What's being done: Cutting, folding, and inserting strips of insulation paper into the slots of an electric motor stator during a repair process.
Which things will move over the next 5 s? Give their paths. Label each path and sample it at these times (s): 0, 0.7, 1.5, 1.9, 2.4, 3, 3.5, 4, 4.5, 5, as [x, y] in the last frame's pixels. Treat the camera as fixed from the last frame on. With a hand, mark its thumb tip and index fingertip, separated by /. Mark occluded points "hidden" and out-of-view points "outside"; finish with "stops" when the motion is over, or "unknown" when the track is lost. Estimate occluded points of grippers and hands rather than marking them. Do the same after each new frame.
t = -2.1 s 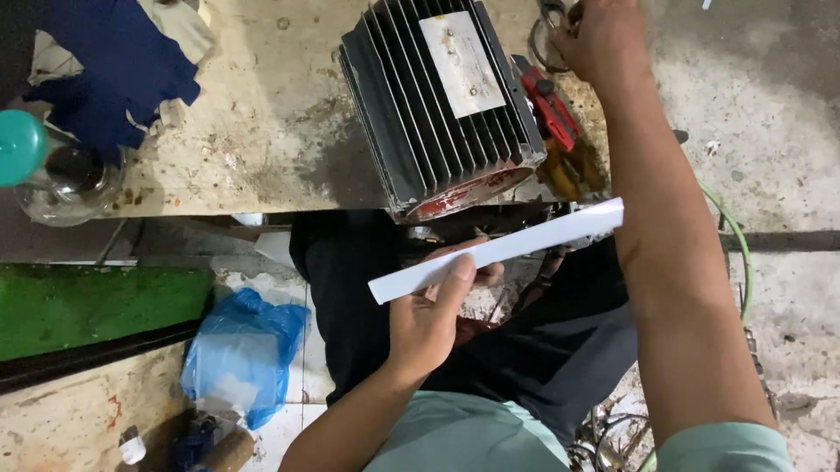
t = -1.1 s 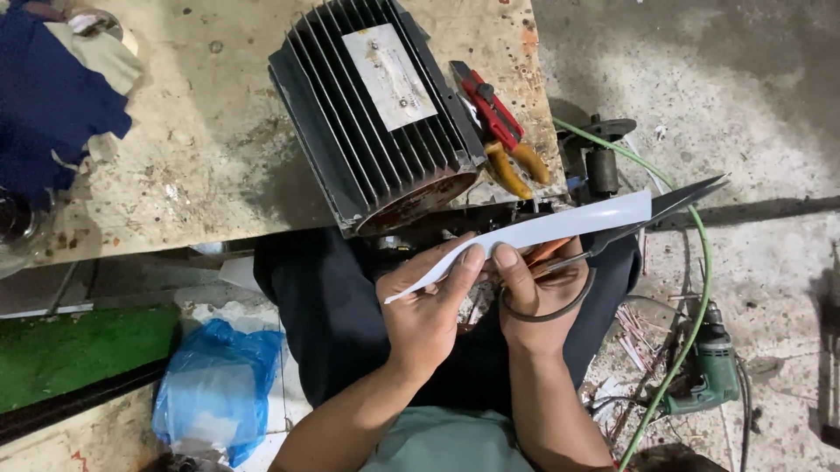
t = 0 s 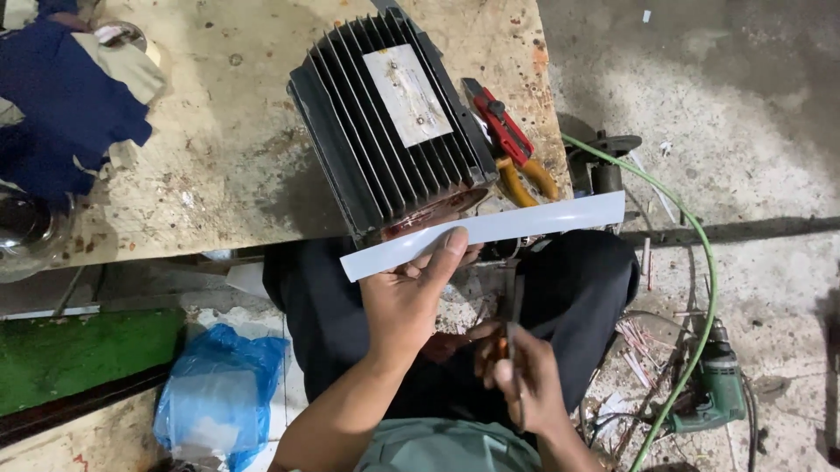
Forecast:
white insulation paper strip: [483, 229] [475, 248] [475, 249] [475, 249] [477, 248] [474, 249] [425, 270] [427, 269] [411, 267] [411, 274]
orange-handled scissors: [513, 334] [491, 320] [493, 318] [493, 318] [494, 318] [491, 316] [494, 314] [495, 312] [570, 161] [524, 91]
left hand: [462, 252]/[460, 229] [456, 265]/[453, 242] [456, 267]/[453, 244] [457, 266]/[455, 243] [458, 267]/[455, 246] [458, 266]/[457, 245] [466, 272]/[463, 251] [468, 272]/[466, 253] [447, 264]/[451, 241] [454, 273]/[449, 249]
right hand: [503, 354]/[472, 334] [480, 338]/[462, 335] [480, 339]/[480, 358] [480, 337]/[478, 357] [481, 337]/[486, 361] [478, 336]/[480, 354] [480, 336]/[468, 336] [482, 334]/[476, 345] [550, 186]/[561, 202] [528, 127]/[532, 123]

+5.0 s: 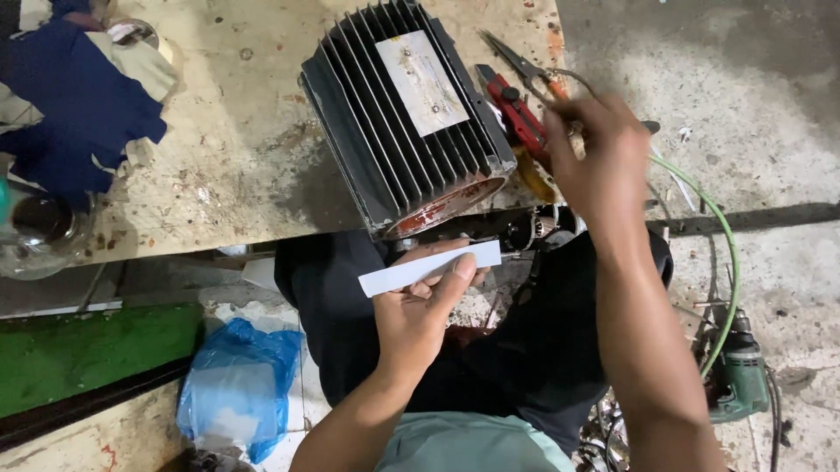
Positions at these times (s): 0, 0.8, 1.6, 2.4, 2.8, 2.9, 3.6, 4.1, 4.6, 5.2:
white insulation paper strip: [429, 267] [459, 276] [462, 304] [465, 309] [465, 326] [485, 299] [504, 277] [498, 305] [499, 284] [499, 304]
left hand: [474, 266]/[467, 242] [518, 283]/[505, 261] [512, 284]/[509, 270] [523, 287]/[524, 266] [498, 349]/[509, 275] [514, 321]/[509, 276] [502, 268]/[498, 261] [509, 276]/[511, 279] [508, 288]/[504, 270] [512, 283]/[509, 274]
right hand: [548, 116]/[553, 112] [529, 272]/[515, 264] [524, 282]/[518, 275] [534, 275]/[533, 275] [531, 292]/[532, 285] [521, 298]/[520, 287] [522, 277]/[517, 267] [527, 285]/[515, 286] [526, 292]/[525, 276] [524, 284]/[519, 284]

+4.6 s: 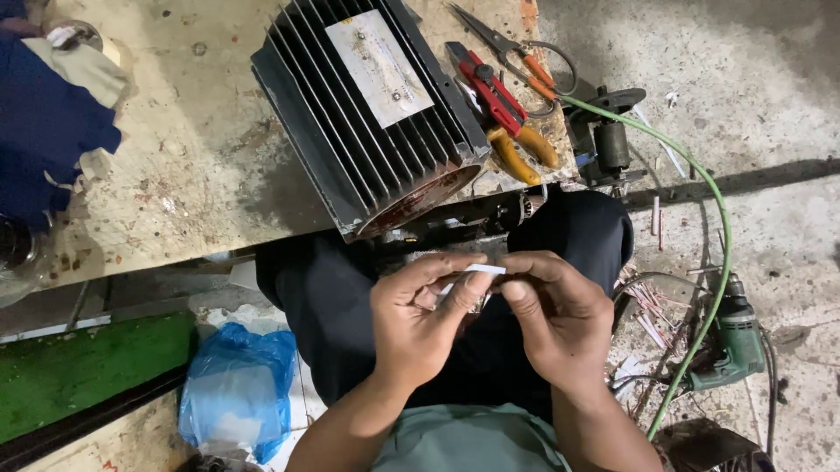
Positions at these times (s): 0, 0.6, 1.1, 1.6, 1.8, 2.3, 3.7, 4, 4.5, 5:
white insulation paper strip: [479, 278] [481, 299] [474, 290] [476, 281] [463, 278] [453, 265] [454, 262] [452, 265] [462, 254] [453, 274]
yellow-handled pliers: [514, 140] [514, 140] [514, 140] [510, 149] [519, 142] [533, 276] [516, 288] [518, 289] [527, 132] [518, 128]
red utility knife: [488, 87] [488, 87] [488, 87] [488, 87] [483, 91] [464, 83] stops
left hand: [488, 282]/[483, 263] [492, 276]/[488, 266] [482, 270]/[481, 260] [471, 282]/[476, 266] [469, 280]/[467, 262] [462, 264]/[466, 244] [475, 264]/[469, 249] [467, 263]/[468, 251] [444, 247]/[466, 229] [414, 232]/[500, 280]
right hand: [508, 283]/[506, 266] [505, 276]/[500, 276] [500, 270]/[493, 277] [494, 169]/[514, 101] [517, 166]/[530, 107] [520, 303]/[503, 247] [491, 295]/[486, 268] [494, 297]/[485, 272] [510, 152]/[537, 106] [479, 260]/[474, 223]

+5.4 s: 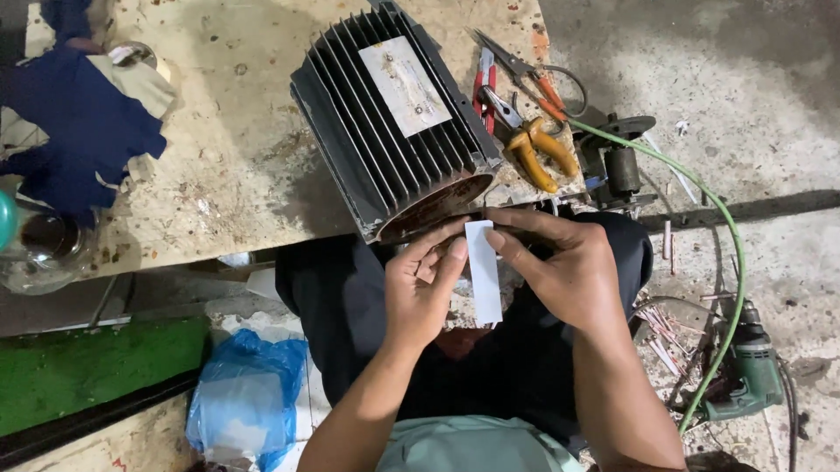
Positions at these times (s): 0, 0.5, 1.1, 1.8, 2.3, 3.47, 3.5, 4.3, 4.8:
white insulation paper strip: [483, 273] [467, 277] [468, 286] [473, 294] [457, 260] hidden hidden hidden hidden
left hand: [467, 249]/[464, 220] [463, 249]/[457, 229] [467, 254]/[459, 239] [475, 264]/[465, 258] [449, 259]/[451, 247] [425, 234]/[436, 230] [426, 234]/[436, 231] [431, 255]/[437, 250] [436, 265]/[438, 265]
right hand: [496, 234]/[492, 215] [484, 233]/[483, 224] [471, 242]/[465, 228] [484, 249]/[462, 239] [454, 278]/[453, 258] [433, 217]/[442, 211] [432, 216]/[441, 210] [427, 236]/[447, 213] [417, 228]/[432, 212]

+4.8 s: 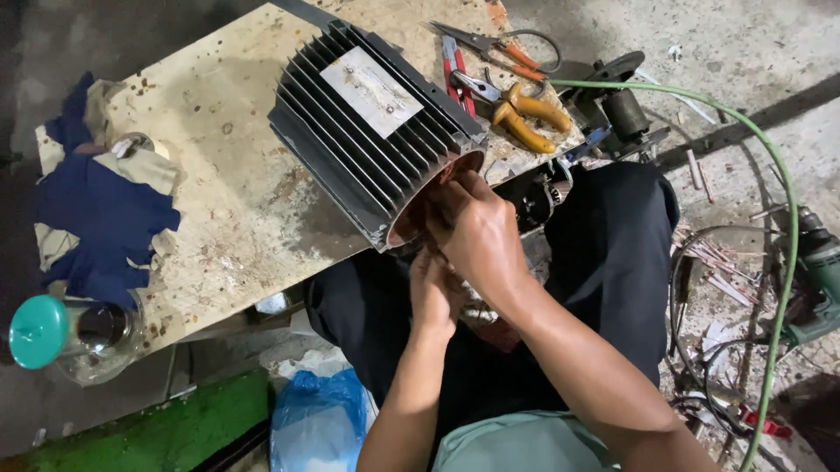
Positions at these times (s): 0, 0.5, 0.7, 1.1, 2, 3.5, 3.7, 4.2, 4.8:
left hand: [452, 249]/[453, 249] [456, 148]/[441, 101] [422, 157]/[451, 103] [419, 164]/[412, 100] [275, 37]/[245, 48] [264, 18]/[267, 31] [295, 18]/[287, 32] [345, 73]/[326, 75] [347, 132]/[327, 130]
right hand: [421, 219]/[432, 199] [446, 212]/[445, 195] [448, 217]/[459, 216] [448, 217]/[455, 210] [441, 190]/[458, 178] [442, 191]/[452, 189] [441, 193]/[447, 192] [434, 190]/[438, 190] [428, 192]/[434, 192]

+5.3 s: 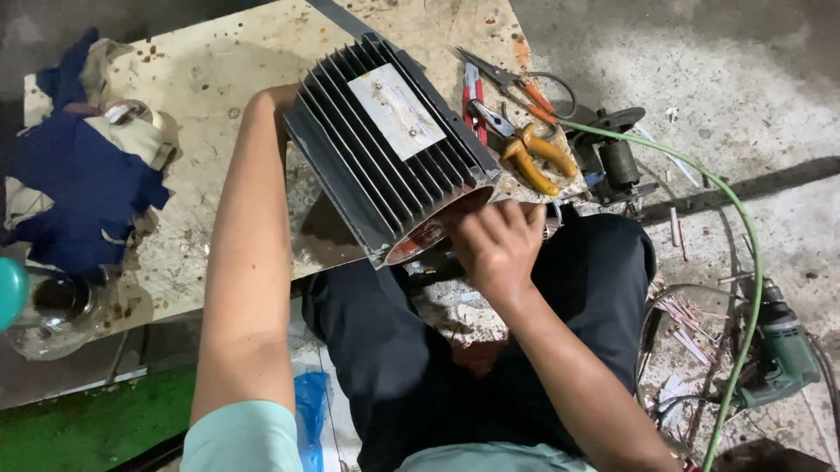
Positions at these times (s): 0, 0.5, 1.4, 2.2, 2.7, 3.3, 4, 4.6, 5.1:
left hand: [368, 162]/[345, 157] [370, 87]/[339, 90] outside [587, 217]/[570, 245] [583, 237]/[567, 263] [570, 230]/[558, 252] [565, 229]/[553, 252] [539, 237]/[525, 260] [498, 367]/[492, 354]
right hand: [453, 215]/[463, 233] [349, 249]/[368, 182] [377, 249]/[494, 157] [466, 371]/[606, 360] [488, 375]/[621, 340] [476, 364]/[620, 329] [529, 369]/[627, 325] [786, 331]/[797, 434] [530, 280]/[527, 264]

